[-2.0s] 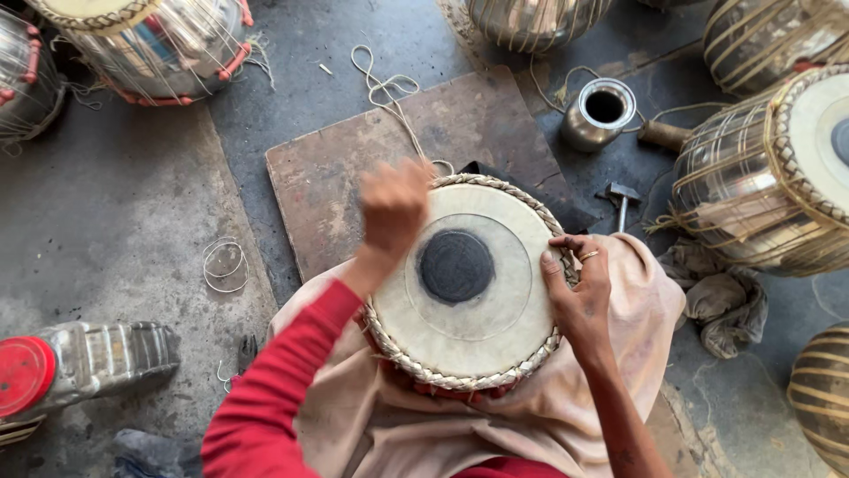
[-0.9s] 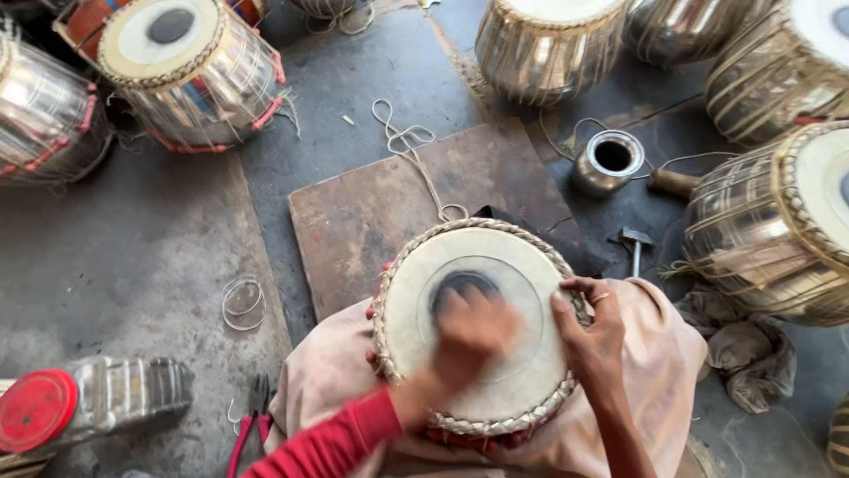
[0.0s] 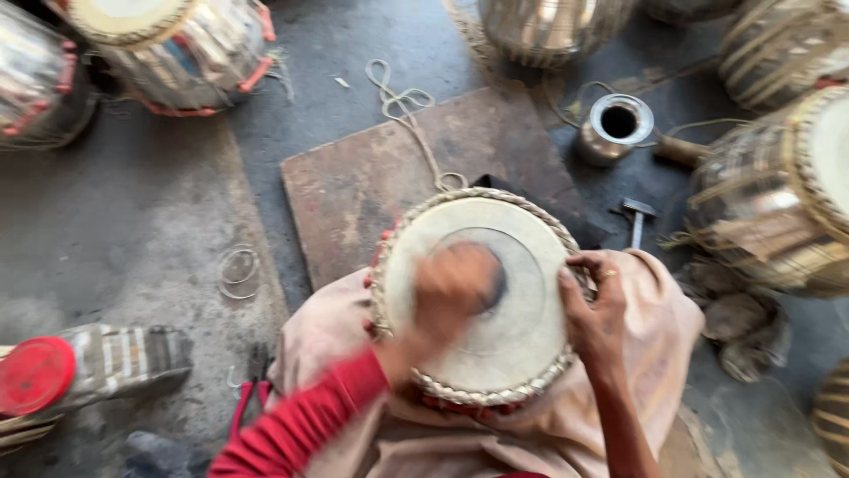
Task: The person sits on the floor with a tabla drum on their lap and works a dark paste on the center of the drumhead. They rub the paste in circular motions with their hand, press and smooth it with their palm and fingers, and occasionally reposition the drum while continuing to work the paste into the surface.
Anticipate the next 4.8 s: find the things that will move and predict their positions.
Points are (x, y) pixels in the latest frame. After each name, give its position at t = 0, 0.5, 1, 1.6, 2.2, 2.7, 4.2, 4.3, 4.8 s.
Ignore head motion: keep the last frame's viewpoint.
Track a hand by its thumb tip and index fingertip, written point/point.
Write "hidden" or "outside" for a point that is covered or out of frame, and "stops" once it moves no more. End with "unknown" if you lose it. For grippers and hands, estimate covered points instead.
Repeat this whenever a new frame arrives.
tabla drum with black center and red pegs: (479, 296) (481, 296) (478, 296) (479, 289) (477, 285) (473, 285) (483, 280) stops
left hand: (472, 260)/(464, 269) (489, 267)/(483, 277) (491, 282)/(482, 290) (522, 251)/(516, 261) (511, 189)/(503, 199) (492, 196)/(488, 199) (503, 284)/(493, 294) (514, 298)/(503, 303) (539, 324)/(523, 338)
right hand: (564, 273)/(572, 263) (567, 270)/(574, 259) (566, 271)/(573, 261) (570, 272)/(577, 261) (568, 268)/(574, 256) (567, 266)/(572, 254) (579, 261)/(584, 255) stops

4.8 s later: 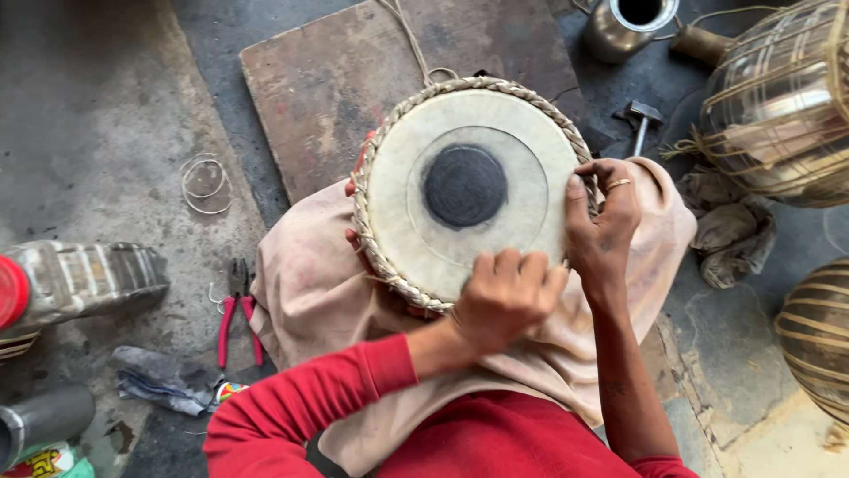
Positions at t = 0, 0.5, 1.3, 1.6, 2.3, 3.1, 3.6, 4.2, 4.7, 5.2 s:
tabla drum with black center and red pegs: (474, 197) (476, 197) (481, 198) (479, 198) (473, 216) (477, 213) (478, 215) (474, 217) stops
smooth black polishing stone: hidden hidden (540, 251) (570, 272) (500, 340) stops
left hand: (530, 238)/(513, 252) (473, 198)/(468, 206) (455, 280)/(457, 265) (472, 235)/(451, 178) (426, 173)/(377, 126) (429, 173)/(375, 122) (422, 171)/(374, 125) (414, 178)/(368, 133) (412, 184)/(369, 141) (413, 189)/(364, 143)
right hand: (576, 177)/(583, 171) (574, 187)/(585, 171) (514, 240)/(548, 202) (598, 244)/(600, 228) (515, 341)/(519, 283) (525, 366)/(518, 283) (521, 324)/(511, 276) (459, 342)/(467, 259) (509, 330)/(502, 286) (491, 374)/(481, 277)

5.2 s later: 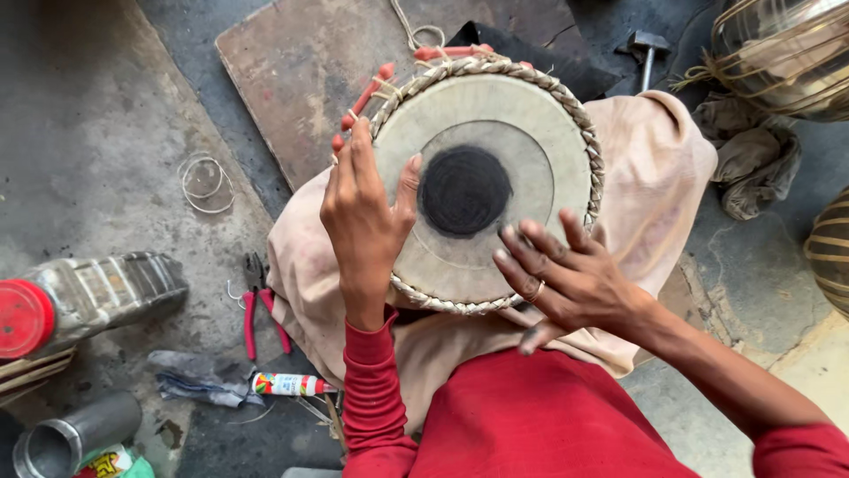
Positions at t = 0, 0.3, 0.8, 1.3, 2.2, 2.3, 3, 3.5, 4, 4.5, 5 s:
tabla drum with black center and red pegs: (483, 185) (483, 185) (476, 173) (474, 170) (465, 169) (466, 168) (446, 150) (465, 150) (499, 140) (490, 142) (491, 138)
smooth black polishing stone: (521, 300) (521, 300) (521, 300) (521, 300) (500, 298) (498, 297) (502, 258) (487, 217) hidden hidden hidden
left hand: (414, 159)/(357, 118) (413, 156)/(358, 115) (417, 149)/(351, 104) (418, 144)/(347, 100) (495, 186)/(467, 118) (511, 200)/(484, 130) (436, 224)/(438, 165) (427, 222)/(371, 178) (452, 225)/(406, 189) (439, 234)/(419, 200) (447, 231)/(427, 197)
right hand: (515, 334)/(494, 239) (488, 289)/(477, 204) (590, 329)/(592, 292) (568, 369)/(563, 286) (507, 303)/(506, 282) (506, 306)/(507, 285) (492, 278)/(490, 242) (477, 220)/(479, 190) (458, 182)/(443, 156) (450, 168)/(451, 150) (441, 172)/(440, 135)

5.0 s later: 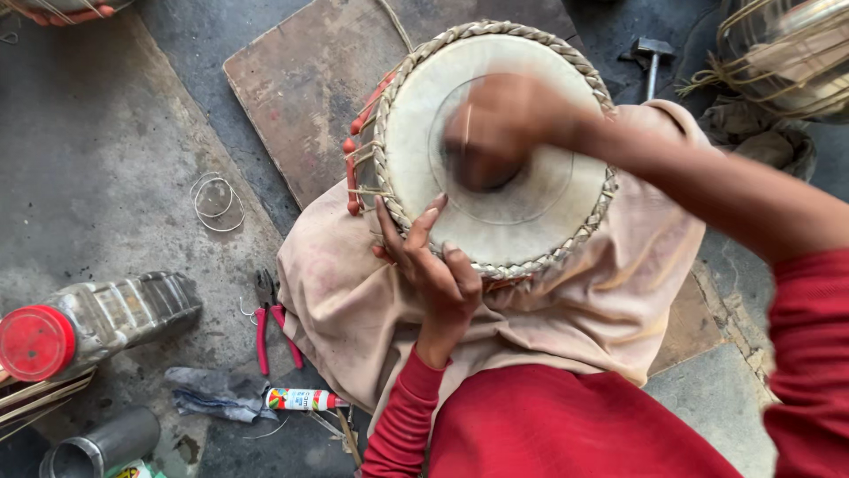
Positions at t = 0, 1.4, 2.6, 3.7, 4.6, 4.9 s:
tabla drum with black center and red pegs: (495, 151) (476, 157) (461, 172) (457, 170) (452, 167) (446, 164)
left hand: (453, 244)/(432, 211) (432, 249)/(420, 232) (472, 224)/(446, 219) (434, 66)/(427, 83) (479, 97)/(476, 111) (450, 55)/(453, 78)
right hand: (445, 188)/(442, 151) (449, 224)/(452, 200) (575, 157)/(574, 138) (574, 182)/(561, 178) (575, 175)/(571, 160) (576, 179)/(579, 152)

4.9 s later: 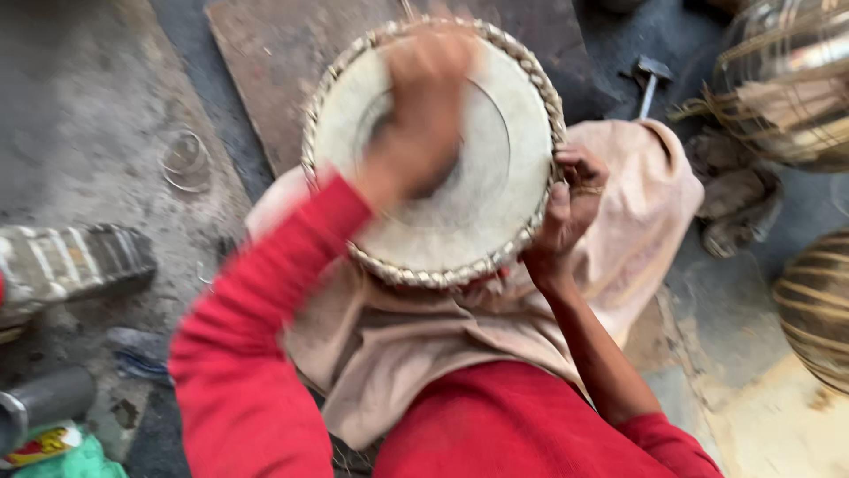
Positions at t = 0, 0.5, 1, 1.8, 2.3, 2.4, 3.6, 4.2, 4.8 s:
tabla drum with black center and red pegs: (434, 154) (434, 158) (436, 146) (467, 160) (470, 163) (470, 163) (473, 159) (474, 160) (466, 168)
left hand: (453, 41)/(453, 66) (416, 108)/(416, 121) (359, 90)/(356, 111) (388, 73)/(382, 95) (406, 75)/(400, 83) (442, 135)/(433, 147) (424, 123)/(429, 134) (462, 158)/(459, 162) (451, 58)/(456, 70)
right hand: (560, 188)/(567, 162) (559, 187)/(560, 164) (553, 183)/(555, 160) (568, 230)/(580, 214) (555, 252)/(577, 244) (557, 252)/(578, 244) (563, 249)/(586, 243) (558, 247)/(583, 243) (553, 252)/(576, 248)

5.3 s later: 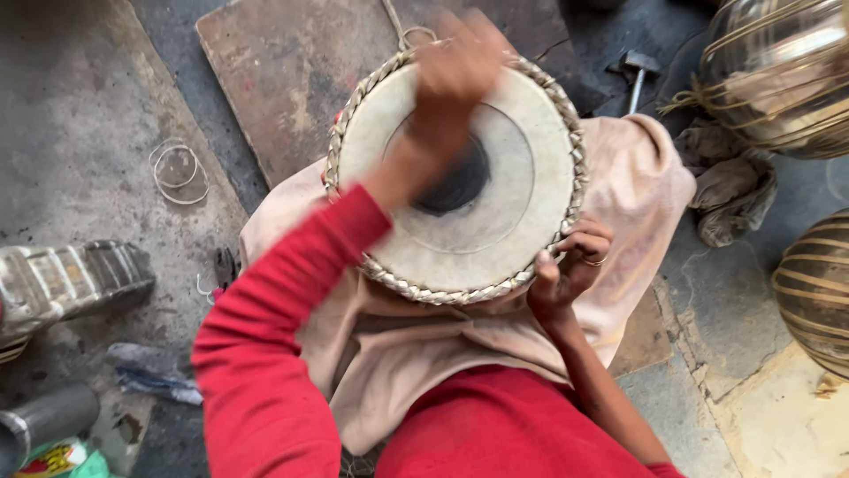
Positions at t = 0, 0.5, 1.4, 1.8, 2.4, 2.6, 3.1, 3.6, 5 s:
left hand: (472, 74)/(475, 70) (510, 260)/(500, 278) (505, 275)/(502, 298) (495, 280)/(490, 306) (495, 285)/(493, 308) (496, 282)/(490, 308) (502, 261)/(496, 275) (402, 176)/(397, 179) (481, 129)/(467, 142)
right hand: (545, 251)/(568, 243) (544, 233)/(558, 226) (511, 266)/(496, 191) (532, 282)/(517, 208) (527, 289)/(504, 210) (519, 282)/(486, 208) (538, 268)/(508, 190) (534, 279)/(526, 206) (559, 216)/(581, 158)

